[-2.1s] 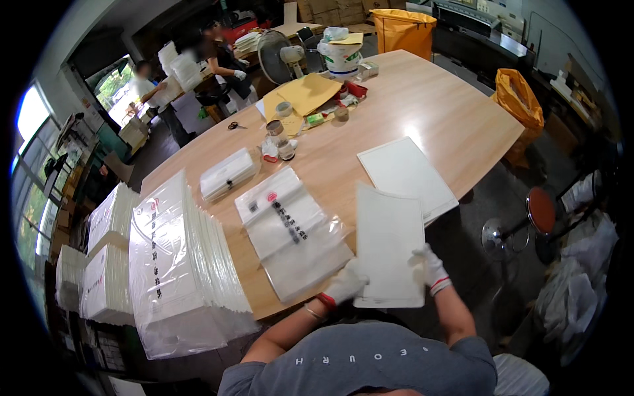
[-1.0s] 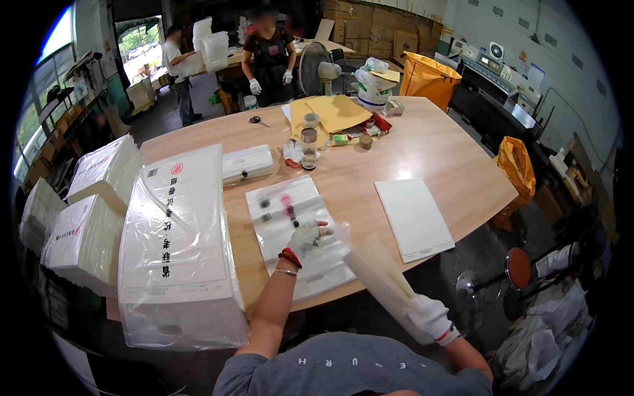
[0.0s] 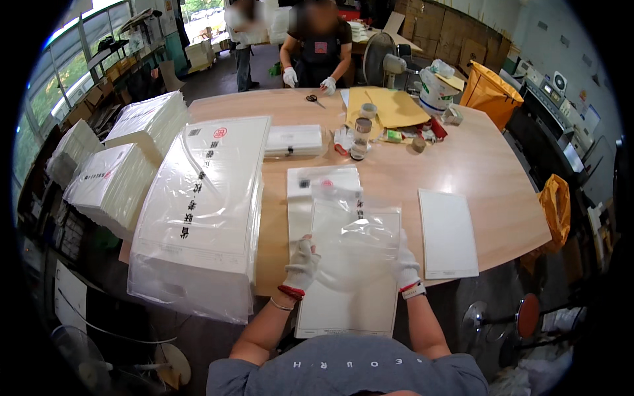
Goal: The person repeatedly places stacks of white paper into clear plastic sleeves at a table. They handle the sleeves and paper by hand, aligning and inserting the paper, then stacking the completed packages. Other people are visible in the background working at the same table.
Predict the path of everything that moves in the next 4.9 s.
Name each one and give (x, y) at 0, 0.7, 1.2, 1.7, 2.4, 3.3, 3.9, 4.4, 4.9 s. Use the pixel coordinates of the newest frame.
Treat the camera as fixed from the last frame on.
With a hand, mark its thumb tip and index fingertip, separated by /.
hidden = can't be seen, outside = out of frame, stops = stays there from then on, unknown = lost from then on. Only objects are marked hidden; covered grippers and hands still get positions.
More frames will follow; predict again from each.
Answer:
white paper sheet: (352, 272) (378, 276) (384, 273) (197, 167) (208, 177) stops
clear printed plastic sleeve: (355, 238) (387, 256) (383, 277) (195, 178) (206, 181) stops
clear printed plastic sleeve: (302, 213) (302, 213) (302, 213) (302, 213) (333, 222) (451, 218) (452, 217) (451, 199) (436, 189)
stack of printed plastic sleeves: (302, 218) (302, 218) (302, 218) (302, 218) (302, 218) (322, 227) (333, 170) (301, 108) (342, 38)
left hand: (316, 250)/(310, 238) (332, 292)/(330, 288) (353, 319)/(357, 311) (118, 258)/(122, 248) (336, 265)/(329, 267) (296, 219)/(276, 223) (295, 151)/(295, 147) (276, 75)/(272, 74) (411, 231)/(409, 229)
right hand: (392, 252)/(401, 231) (407, 315)/(427, 292) (413, 313)/(410, 307) (248, 277)/(237, 280) (411, 268)/(406, 269) (456, 257)/(455, 259) (454, 264)/(453, 265) (457, 248)/(453, 248) (441, 229)/(436, 228)

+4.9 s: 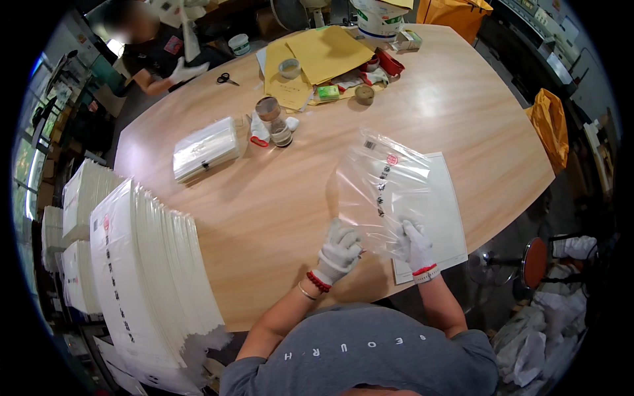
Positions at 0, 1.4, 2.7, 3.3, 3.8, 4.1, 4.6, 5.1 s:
white paper sheet: (436, 216) (436, 216) (401, 282) (328, 278) (328, 294) (328, 294) (331, 301) (323, 297)
clear printed plastic sleeve: (383, 195) (261, 289) (281, 314) (291, 236) (311, 260) (311, 271) (330, 303) (326, 308)
left hand: (361, 247)/(359, 244) (296, 281)/(285, 258) (315, 296)/(292, 292) (330, 287)/(330, 273) (288, 291)/(282, 279) (294, 302)/(288, 299) (321, 352)/(313, 352) (313, 352)/(312, 353)
right hand: (409, 223)/(403, 220) (323, 310)/(320, 301) (400, 321)/(399, 313) (355, 263)/(364, 251) (363, 285)/(359, 262) (359, 273)/(361, 251) (392, 332)/(388, 312) (386, 300)/(378, 299)

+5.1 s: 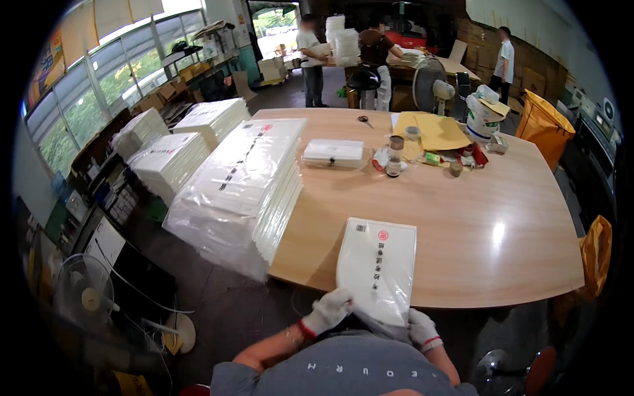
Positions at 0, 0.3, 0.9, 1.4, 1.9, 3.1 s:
white paper sheet: (378, 269) (301, 184) (250, 164) (232, 160) stops
clear printed plastic sleeve: (378, 274) (302, 192) (248, 170) (229, 164) stops
left hand: (347, 304)/(347, 303) (251, 251)/(249, 253) (189, 177)/(195, 180) (140, 211)/(151, 195) (315, 203)/(313, 211) (389, 248)/(400, 239)
right hand: (415, 313)/(409, 310) (356, 243)/(346, 237) (289, 151)/(285, 154) (295, 171)/(287, 164) (328, 216)/(310, 201) (413, 208)/(416, 214)

